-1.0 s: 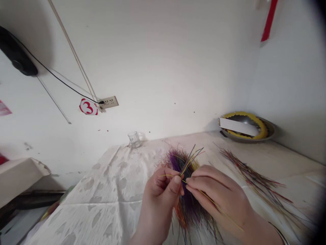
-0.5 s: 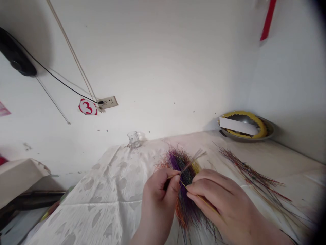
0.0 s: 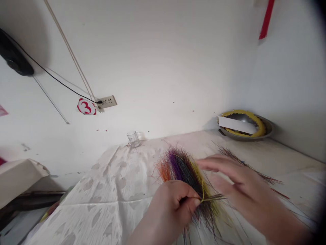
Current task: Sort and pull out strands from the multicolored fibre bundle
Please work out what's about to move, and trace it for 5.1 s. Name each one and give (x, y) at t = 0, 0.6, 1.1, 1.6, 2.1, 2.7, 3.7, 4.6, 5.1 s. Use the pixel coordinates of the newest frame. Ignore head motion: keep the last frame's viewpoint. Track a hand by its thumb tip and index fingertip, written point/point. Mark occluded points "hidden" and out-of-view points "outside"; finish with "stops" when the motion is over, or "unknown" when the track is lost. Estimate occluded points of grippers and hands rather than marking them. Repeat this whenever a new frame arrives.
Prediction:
small bunch of dark and yellow fibre strands: (203, 199) (198, 193) (186, 176) (185, 172) (194, 190) (190, 184) (206, 207) (188, 184) (201, 202)
left hand: (198, 200)/(196, 213) (196, 194)/(203, 204) (183, 182)/(185, 190) (178, 176)/(182, 181) (192, 193)/(194, 207) (188, 186)/(187, 201) (199, 208)/(204, 221) (182, 182)/(185, 194) (196, 199)/(196, 214)
right hand: (211, 172)/(199, 167) (196, 182)/(184, 186) (191, 180)/(186, 188) (192, 189)/(195, 203) (199, 183)/(197, 194) (189, 188)/(192, 197) (197, 183)/(202, 190) (196, 185)/(198, 199) (195, 188)/(202, 196)

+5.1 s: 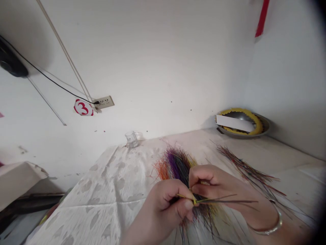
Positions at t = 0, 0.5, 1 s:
small bunch of dark and yellow fibre strands: (197, 202) (178, 172) (200, 213)
left hand: (192, 199)/(192, 215) (172, 176)/(176, 183) (196, 211)/(197, 223)
right hand: (191, 188)/(198, 196) (193, 194)/(194, 204) (199, 188)/(205, 197)

